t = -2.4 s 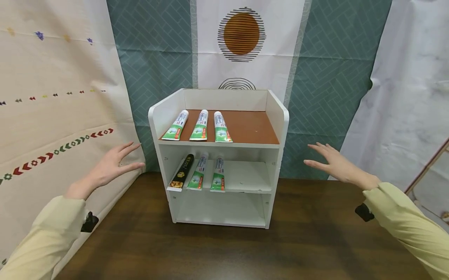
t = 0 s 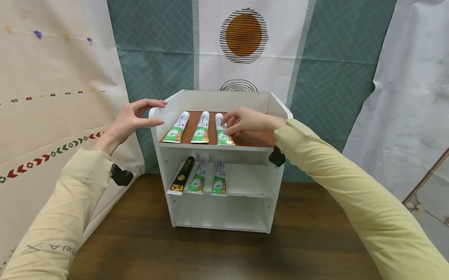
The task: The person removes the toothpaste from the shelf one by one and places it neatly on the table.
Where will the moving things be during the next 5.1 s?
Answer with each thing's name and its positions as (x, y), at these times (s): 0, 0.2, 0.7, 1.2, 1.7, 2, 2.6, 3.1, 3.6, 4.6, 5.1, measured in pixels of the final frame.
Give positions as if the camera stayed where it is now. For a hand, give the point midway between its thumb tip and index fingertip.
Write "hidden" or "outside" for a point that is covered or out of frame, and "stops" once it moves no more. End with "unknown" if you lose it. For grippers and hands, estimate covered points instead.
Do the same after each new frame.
green and white toothpaste tube: (222, 130) (222, 130) (222, 130) (225, 127) (238, 113) (256, 105) (304, 107) (319, 140) (313, 182) (307, 217) (304, 219)
right hand: (221, 129) (219, 130) (217, 130) (222, 126) (236, 113) (256, 106) (308, 108) (322, 143) (314, 186) (306, 222) (304, 225)

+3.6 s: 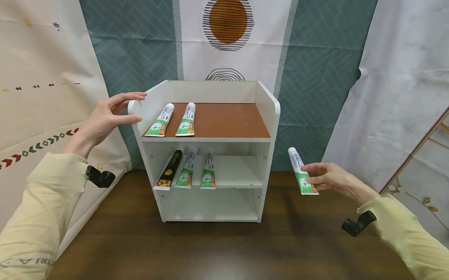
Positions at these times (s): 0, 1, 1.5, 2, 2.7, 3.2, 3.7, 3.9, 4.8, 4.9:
green and white toothpaste tube: (301, 172) (295, 206) (293, 208) stops
right hand: (302, 176) (295, 211) (293, 213) (294, 214) (294, 214) (293, 210) (296, 160) (296, 141) (273, 79) (262, 75)

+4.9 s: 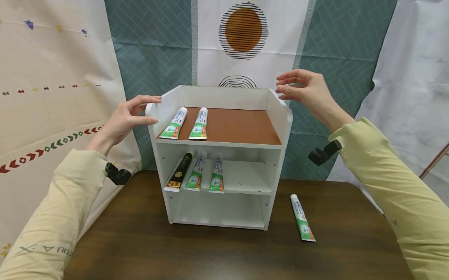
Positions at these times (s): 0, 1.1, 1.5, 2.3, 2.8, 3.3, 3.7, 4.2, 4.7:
green and white toothpaste tube: (200, 124) (200, 124) (199, 125) (202, 124) (228, 109) (258, 100) (287, 96) (307, 115) (310, 146)
right hand: (276, 83) (200, 122) (194, 125) (197, 123) (224, 109) (257, 98) (287, 94) (309, 114) (311, 147)

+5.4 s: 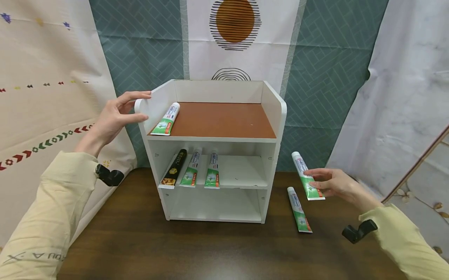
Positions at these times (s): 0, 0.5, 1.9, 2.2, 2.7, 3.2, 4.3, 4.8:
green and white toothpaste tube: (307, 177) (310, 194) (310, 208) stops
right hand: (305, 180) (308, 198) (309, 213) (309, 211) (310, 210) (309, 211) (302, 172) (301, 128)

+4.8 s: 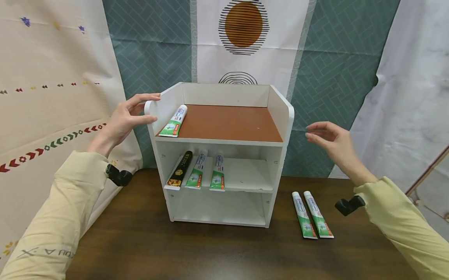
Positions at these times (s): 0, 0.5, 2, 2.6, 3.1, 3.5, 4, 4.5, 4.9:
green and white toothpaste tube: (175, 121) (175, 121) (175, 121) (173, 124) (170, 126) (175, 122) (195, 110) (240, 93) (271, 90)
right hand: (308, 132) (287, 91) (182, 118) (169, 123) (163, 127) (167, 123) (191, 111) (237, 95) (267, 90)

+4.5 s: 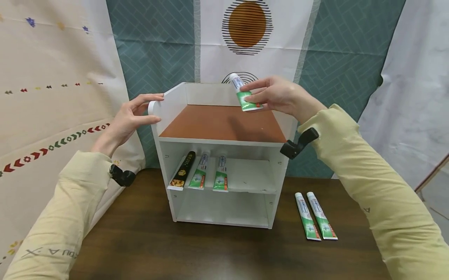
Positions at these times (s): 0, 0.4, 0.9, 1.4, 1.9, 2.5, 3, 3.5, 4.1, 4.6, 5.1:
green and white toothpaste tube: (244, 93) (275, 90) (306, 93) (322, 121) (323, 152) (317, 179) (321, 195) (331, 205) (335, 213) stops
right hand: (241, 95) (271, 89) (308, 94) (323, 124) (324, 157) (317, 184) (321, 200) (331, 210) (334, 219) stops

